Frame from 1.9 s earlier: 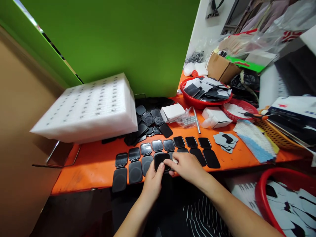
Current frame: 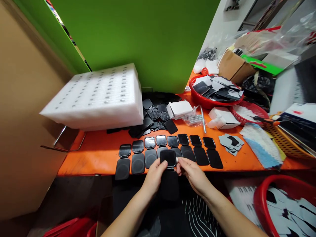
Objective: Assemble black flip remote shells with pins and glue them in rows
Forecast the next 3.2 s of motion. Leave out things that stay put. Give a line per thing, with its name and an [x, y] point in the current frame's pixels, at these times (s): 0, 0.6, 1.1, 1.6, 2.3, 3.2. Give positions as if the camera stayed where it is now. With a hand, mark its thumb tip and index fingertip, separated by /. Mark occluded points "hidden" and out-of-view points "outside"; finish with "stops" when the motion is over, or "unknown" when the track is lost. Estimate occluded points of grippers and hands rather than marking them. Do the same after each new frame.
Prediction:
black flip shell: [169, 169] [135, 172] [103, 158] [106, 155] [104, 158] [106, 158]
black flip shell: [151, 151] [151, 151] [151, 151] [151, 151] [151, 151] [149, 164]
left hand: [167, 162]/[171, 163] [119, 167]/[132, 165] [101, 158]/[100, 152] [109, 160]/[106, 151] [122, 161]/[123, 150] [143, 173]/[141, 153]
right hand: [178, 159]/[178, 171] [142, 182]/[132, 180] [123, 167]/[113, 166] [124, 141]/[124, 139] [135, 144]/[136, 139] [147, 153]/[148, 150]

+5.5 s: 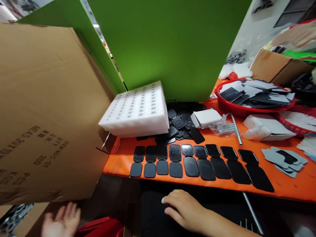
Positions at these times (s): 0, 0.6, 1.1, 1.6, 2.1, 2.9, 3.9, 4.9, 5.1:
black flip shell: [175, 161] [175, 159] [175, 156] [173, 154] [174, 158] stops
black flip shell: [189, 158] [188, 167] [189, 159] [187, 153] [186, 153] [194, 157] stops
black flip shell: [203, 160] [203, 160] [203, 160] [215, 172] [202, 159] [203, 158] [202, 154] [206, 160] [206, 160]
black flip shell: [216, 159] [216, 159] [216, 159] [216, 159] [215, 156] [218, 161] [220, 160] [221, 153] [221, 153]
left hand: [83, 201]/[90, 194] [176, 168]/[179, 160] [178, 166]/[178, 155] [194, 166]/[194, 154] [204, 171]/[199, 154] [206, 176]/[205, 157] [222, 179]/[219, 159] [244, 180]/[238, 159] [244, 179]/[237, 159]
right hand: [167, 209]/[162, 203] [196, 186]/[187, 170] [191, 151]/[192, 141] [218, 176]/[208, 166] [212, 170]/[208, 151] [213, 150]/[213, 144] [226, 151]/[223, 143] [245, 152]/[243, 146] [251, 149]/[249, 147]

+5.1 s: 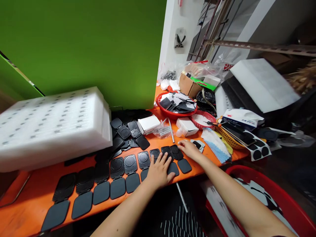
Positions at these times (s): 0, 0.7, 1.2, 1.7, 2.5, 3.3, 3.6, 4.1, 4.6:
black flip shell: [156, 158] [160, 165] stops
black flip shell: [169, 161] [166, 155] [164, 155] [174, 164] stops
short metal rod: [171, 131] [169, 130] [168, 129] [170, 137] [163, 162] [195, 193] stops
short metal rod: hidden hidden hidden [162, 122] [165, 129] [166, 147] [165, 147] [164, 137] [163, 135]
left hand: [176, 174]/[172, 157] [184, 182]/[181, 163] [179, 172]/[178, 160] [164, 134]/[169, 136] [162, 131]/[164, 138] [175, 155]/[177, 163] [170, 152]/[170, 161] [167, 134]/[168, 136] [166, 137]/[168, 136]

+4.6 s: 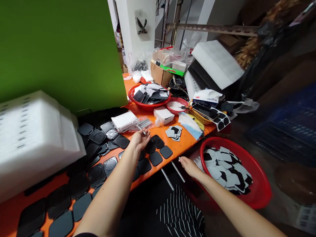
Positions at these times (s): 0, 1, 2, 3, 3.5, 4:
short metal rod: [141, 130] [185, 166] stops
left hand: [144, 131]/[145, 130] [133, 133]/[136, 124] unknown
right hand: [181, 159]/[181, 165] [137, 128]/[138, 130] [150, 131]/[150, 135] [191, 154]/[188, 158] [183, 145]/[180, 146] [145, 118]/[144, 119]

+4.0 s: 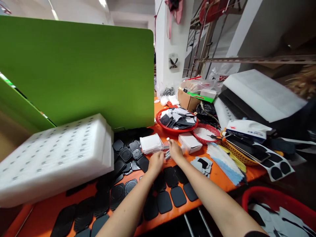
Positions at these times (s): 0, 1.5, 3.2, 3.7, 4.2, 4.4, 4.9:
long metal rod: [167, 153] [167, 126] [164, 131] [160, 133] [169, 131] [187, 129] [228, 140]
clear plastic bag of metal rods: [166, 152] [167, 155] [159, 158] [159, 157] [161, 157] stops
left hand: [164, 152]/[167, 153] [167, 139]/[168, 133] [188, 182]/[181, 164] [188, 182]/[183, 165] [181, 174]/[182, 167] [182, 175]/[184, 171] [181, 173]/[186, 171]
right hand: [169, 143]/[168, 143] [162, 125]/[163, 129] [163, 130]/[163, 136] [158, 130]/[158, 135] [166, 126]/[166, 132] [185, 129]/[184, 133] [208, 150]/[207, 159]

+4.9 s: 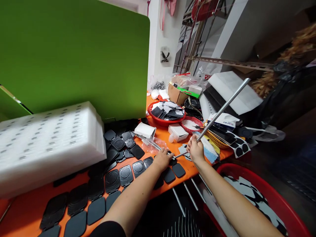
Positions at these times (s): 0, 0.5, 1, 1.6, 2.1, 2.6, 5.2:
long metal rod: [210, 125] [220, 137] [216, 149] [217, 155] [217, 162] [191, 158] [223, 231]
left hand: [170, 157]/[174, 155] [170, 156]/[171, 148] [166, 156]/[167, 145] [167, 155]/[165, 146] [165, 153]/[165, 144] [173, 160]/[174, 158] outside
right hand: [194, 134]/[192, 142] [205, 137]/[200, 143] [208, 139]/[200, 144] [216, 143]/[205, 148] [222, 150]/[209, 155] [211, 155]/[203, 161] unknown

